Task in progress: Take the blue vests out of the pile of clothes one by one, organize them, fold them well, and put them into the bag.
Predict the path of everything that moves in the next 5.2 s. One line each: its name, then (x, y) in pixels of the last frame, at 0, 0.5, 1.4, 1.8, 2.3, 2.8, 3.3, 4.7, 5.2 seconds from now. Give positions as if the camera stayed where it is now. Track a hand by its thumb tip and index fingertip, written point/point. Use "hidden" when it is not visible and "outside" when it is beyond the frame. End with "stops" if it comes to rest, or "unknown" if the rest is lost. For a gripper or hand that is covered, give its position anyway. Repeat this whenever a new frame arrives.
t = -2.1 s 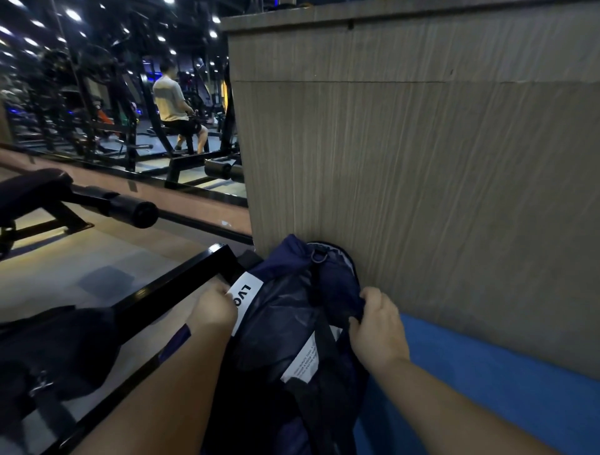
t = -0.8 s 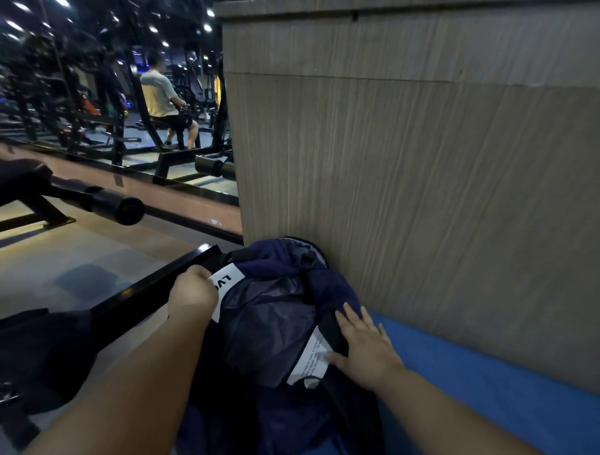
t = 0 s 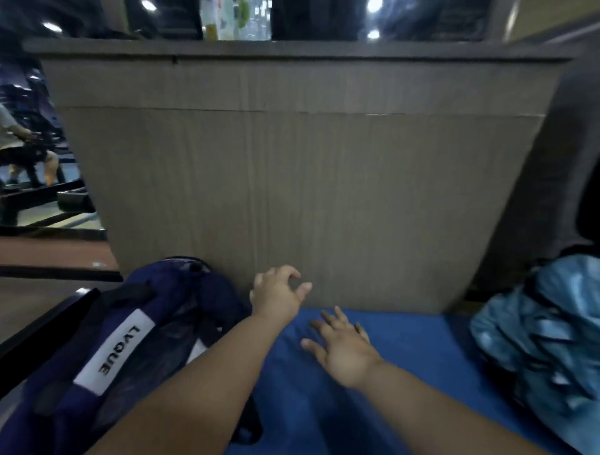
light blue vest with black trim: hidden (583, 327) (577, 334) (508, 334) (451, 370) (433, 403) (429, 419) (400, 390) (393, 366)
left hand: (309, 281)/(298, 276) (494, 311)/(480, 321) (537, 312)/(528, 321) (464, 306)/(468, 309) (388, 286)/(392, 287) (429, 412)/(432, 407) (398, 389)/(369, 372) (406, 425)/(393, 367) (334, 332)/(325, 331)
right hand: (299, 337)/(310, 317) (517, 341)/(508, 318) (541, 346)/(528, 336) (529, 351)/(541, 329) (527, 375)/(536, 347) (425, 370)/(426, 374) (435, 412)/(428, 382) (430, 392)/(419, 380) (469, 340)/(467, 347)

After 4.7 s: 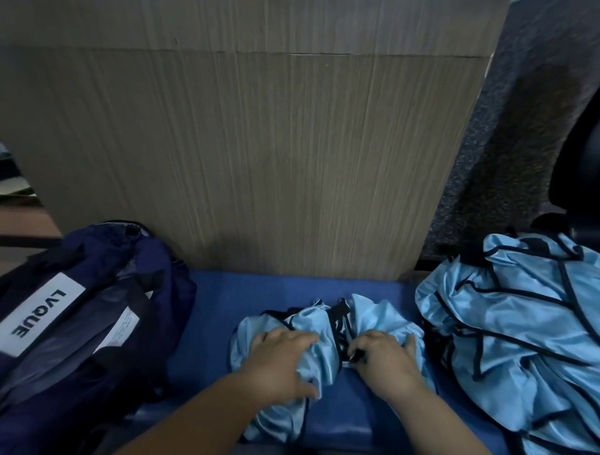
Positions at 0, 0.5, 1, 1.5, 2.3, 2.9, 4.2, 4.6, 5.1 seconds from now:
light blue vest with black trim: (323, 352) (317, 329) (327, 327) (313, 328) (332, 316) (337, 308) (335, 308) (332, 321) (340, 331)
left hand: (319, 385)/(319, 330) (262, 296)/(254, 295) (317, 331)/(310, 304) (268, 300)/(270, 299) (314, 341)/(298, 291) (301, 283)/(315, 280) (261, 271)/(243, 238) (312, 285)/(311, 268) (291, 320)/(275, 289)
right hand: (355, 354)/(346, 343) (398, 304)/(395, 311) (411, 280)/(399, 290) (372, 297)/(378, 270) (356, 292)/(343, 294) (327, 343)/(322, 326) (386, 291)/(394, 288) (306, 350)/(326, 313) (374, 285)/(370, 297)

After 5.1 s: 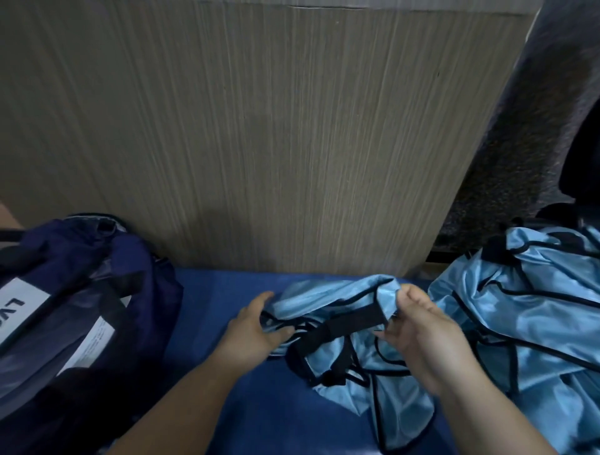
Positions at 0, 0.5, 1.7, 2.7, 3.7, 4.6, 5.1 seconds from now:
light blue vest with black trim: (352, 342) (363, 337) (335, 345) (367, 313) hidden (345, 372) (347, 349)
left hand: (293, 328)/(274, 291) (288, 309)/(274, 312) (305, 344)/(301, 287) (243, 283)/(242, 278) unknown
right hand: (393, 290)/(389, 304) (448, 278)/(458, 278) (333, 355)/(368, 324) (482, 267)/(486, 280) unknown

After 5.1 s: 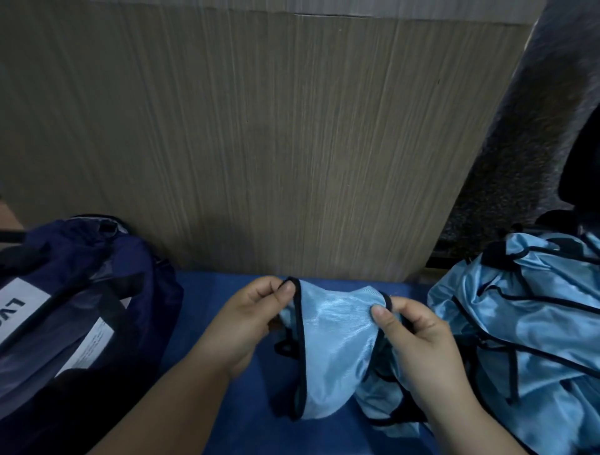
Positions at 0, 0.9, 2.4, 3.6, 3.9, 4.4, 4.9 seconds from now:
light blue vest with black trim: (347, 352) (336, 350) (412, 163) (344, 247) (374, 229) (303, 222) (340, 239)
left hand: (294, 288)/(294, 305) (290, 293)/(279, 304) unknown
right hand: (372, 307)/(366, 306) (364, 321)/(364, 288) unknown

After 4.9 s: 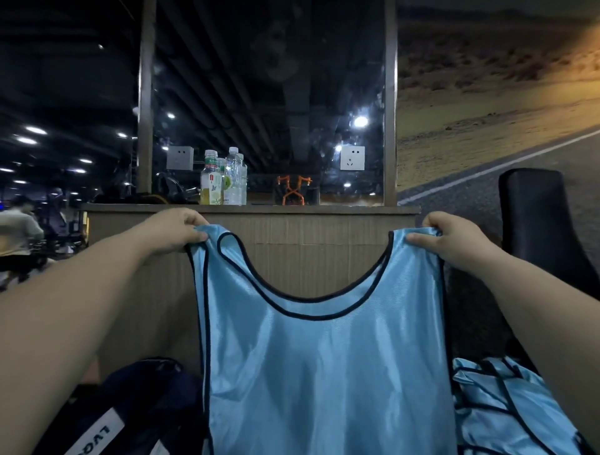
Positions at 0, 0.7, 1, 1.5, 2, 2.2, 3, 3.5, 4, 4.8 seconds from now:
light blue vest with black trim: (323, 356) (307, 360) (313, 361) (320, 363) (317, 363) (310, 365) (303, 364) (301, 365) (300, 377) (320, 368)
left hand: (207, 237)/(211, 236) (223, 232)/(214, 238) (231, 229)/(224, 240) (231, 223)/(225, 236) (285, 235)/(277, 242) (301, 228)/(293, 238) (300, 248)/(301, 228) (287, 246)/(296, 227) (295, 247)/(302, 233) (322, 281)/(331, 267)
right hand: (402, 238)/(425, 239) (400, 245)/(407, 249) (396, 238)/(401, 248) (386, 236)/(394, 240) (349, 226)/(358, 236) (331, 226)/(336, 234) (304, 232)/(300, 233) (312, 250)/(301, 233) (298, 252)/(301, 250) (310, 215)/(328, 222)

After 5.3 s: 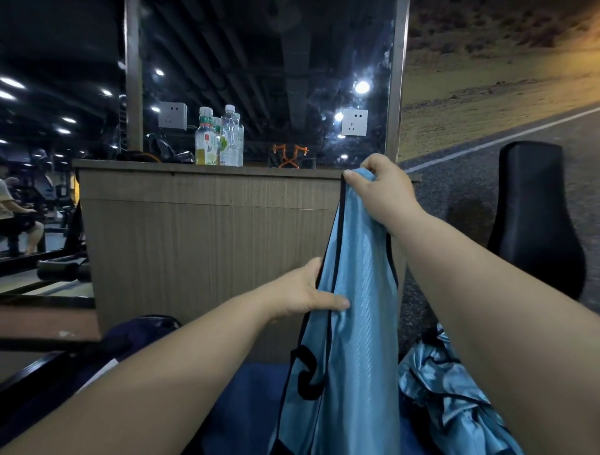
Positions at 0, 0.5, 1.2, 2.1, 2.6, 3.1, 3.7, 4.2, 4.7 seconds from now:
light blue vest with black trim: (352, 328) (353, 331) (341, 328) (315, 358) (318, 360) (315, 364) (311, 364) (317, 398) (320, 414)
left hand: (352, 306)/(340, 270) (342, 323)/(324, 284) (309, 305)/(297, 313) (320, 303)/(301, 286) (300, 329)/(304, 312) (305, 343)/(300, 298) (284, 353)/(308, 339) (298, 330)/(306, 335) (301, 344)/(322, 356)
right hand: (346, 167)/(361, 176) (356, 180)/(370, 191) (385, 192)/(397, 202) (320, 305)/(306, 287) (310, 298)/(331, 289) (318, 272)/(344, 275) (340, 279)/(355, 270) (305, 341)/(302, 329) (327, 371)/(318, 363)

